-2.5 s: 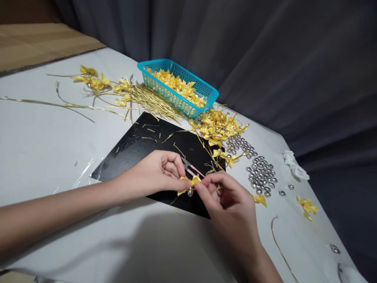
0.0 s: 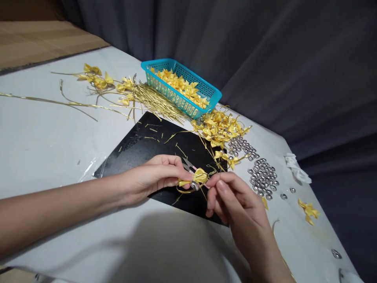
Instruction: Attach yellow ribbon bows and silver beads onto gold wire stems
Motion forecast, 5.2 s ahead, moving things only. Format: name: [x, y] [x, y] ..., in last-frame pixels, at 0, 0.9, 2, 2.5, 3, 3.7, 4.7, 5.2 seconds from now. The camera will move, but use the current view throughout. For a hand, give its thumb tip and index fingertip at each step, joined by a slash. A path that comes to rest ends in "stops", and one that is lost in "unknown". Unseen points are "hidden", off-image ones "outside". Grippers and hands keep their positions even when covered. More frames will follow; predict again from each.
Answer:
left hand: [196, 175]/[183, 176] [197, 177]/[182, 176] [197, 182]/[182, 179] [198, 181]/[182, 180] [199, 187]/[182, 182] [201, 182]/[182, 180] [194, 179]/[179, 178] [193, 179]/[181, 176]
right hand: [214, 180]/[204, 188] [210, 191]/[208, 191] [207, 191]/[202, 192] [206, 192]/[201, 193] [207, 195]/[202, 190] [204, 189]/[197, 187] [208, 194]/[199, 187] [210, 196]/[202, 188]

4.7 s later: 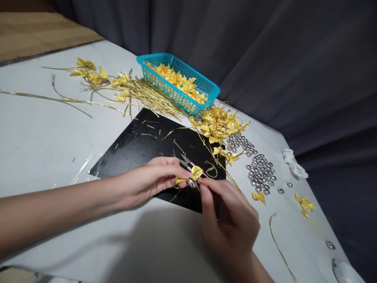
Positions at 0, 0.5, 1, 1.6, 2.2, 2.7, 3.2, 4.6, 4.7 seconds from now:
yellow ribbon bow with silver bead and gold wire: [193, 177] [193, 178] [192, 175] [194, 175] [194, 175] [194, 176] [194, 182] stops
left hand: [192, 175]/[177, 174] [191, 175]/[179, 172] [190, 173]/[179, 170] [191, 173]/[182, 170] [191, 172]/[181, 170] [192, 174]/[181, 171] [196, 179]/[180, 178] [197, 191]/[179, 179] [197, 189]/[180, 180]
right hand: [206, 190]/[197, 182] [208, 192]/[199, 183] [208, 191]/[202, 185] [210, 190]/[203, 184] [211, 189]/[205, 184] [211, 190]/[203, 185] [210, 194]/[200, 189] [199, 184]/[192, 179] [200, 184]/[192, 179]

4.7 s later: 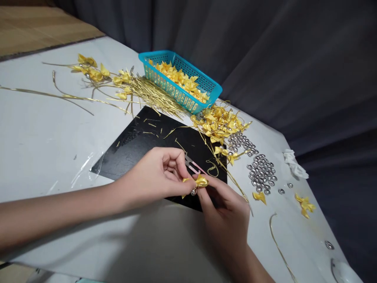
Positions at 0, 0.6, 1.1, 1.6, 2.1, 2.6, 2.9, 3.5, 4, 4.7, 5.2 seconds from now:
yellow ribbon bow with silver bead and gold wire: [197, 183] [196, 182] [194, 179] [193, 175] [189, 160] [193, 172] [195, 174] [195, 175] stops
left hand: [199, 188]/[182, 179] [198, 187]/[182, 177] [197, 177]/[180, 172] [196, 173]/[182, 171] [191, 155]/[179, 158] [196, 169]/[179, 168] [197, 175]/[180, 168] [197, 173]/[182, 170] [195, 172]/[181, 170] [199, 178]/[180, 171] [198, 179]/[180, 170]
right hand: [201, 183]/[194, 178] [199, 183]/[193, 180] [200, 184]/[194, 182] [201, 186]/[200, 176] [207, 183]/[203, 179] [217, 182]/[214, 188] [212, 189]/[205, 186] [214, 189]/[207, 193] [214, 189]/[207, 195] [211, 189]/[205, 191] [212, 191]/[206, 191]

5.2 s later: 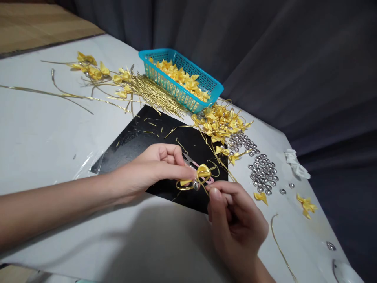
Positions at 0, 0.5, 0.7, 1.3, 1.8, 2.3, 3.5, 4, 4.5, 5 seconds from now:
yellow ribbon bow with silver bead and gold wire: [198, 177] [200, 179] [200, 179] [202, 184] [199, 185] [200, 185] [188, 186] [195, 187] [186, 184] [189, 180]
left hand: [199, 179]/[181, 171] [201, 176]/[183, 174] [202, 177]/[184, 174] [203, 183]/[183, 175] [203, 188]/[181, 173] [203, 189]/[179, 169] [190, 187]/[175, 171] [193, 186]/[178, 171] [190, 184]/[175, 169] [188, 181]/[173, 167]
right hand: [214, 191]/[208, 192] [213, 195]/[208, 193] [213, 195]/[208, 193] [218, 190]/[211, 186] [208, 192]/[202, 189] [204, 187]/[191, 179] [200, 184]/[195, 184] [211, 186]/[205, 188] [199, 182]/[191, 184] [231, 183]/[228, 180]

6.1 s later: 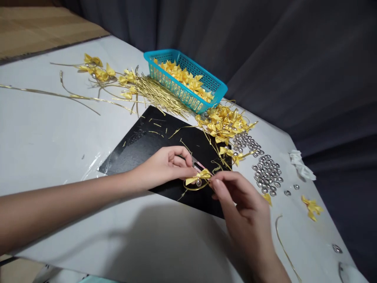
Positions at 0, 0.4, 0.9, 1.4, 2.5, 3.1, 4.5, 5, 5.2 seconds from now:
yellow ribbon bow with silver bead and gold wire: [199, 178] [200, 171] [201, 175] [195, 178] [195, 181] [199, 172] [200, 173] stops
left hand: [200, 174]/[190, 168] [201, 178]/[196, 169] [200, 181]/[200, 176] [192, 185]/[193, 179] [194, 180]/[189, 179] [199, 179]/[195, 171] [200, 176]/[196, 172] [201, 179]/[198, 173] [202, 178]/[197, 174]
right hand: [217, 181]/[213, 184] [215, 181]/[207, 181] [215, 180]/[208, 182] [202, 180]/[196, 184] [201, 178]/[195, 177] [217, 182]/[209, 179] [216, 186]/[209, 186] stops

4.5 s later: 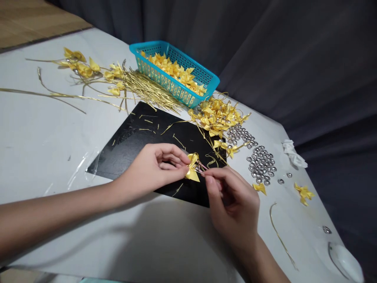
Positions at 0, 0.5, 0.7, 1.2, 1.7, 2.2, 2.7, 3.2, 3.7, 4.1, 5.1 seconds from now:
left hand: [193, 170]/[189, 166] [194, 173]/[190, 168] [195, 172]/[189, 168] [190, 173]/[189, 170] [190, 174]/[190, 168] [192, 173]/[193, 168] [189, 172]/[191, 171] [192, 173]/[195, 170] [190, 174]/[195, 174] stops
right hand: [209, 179]/[201, 179] [208, 178]/[200, 179] [206, 177]/[199, 178] [201, 181]/[196, 181] [201, 180]/[196, 182] [203, 178]/[199, 182] [202, 178]/[197, 182] [202, 183]/[198, 181] stops

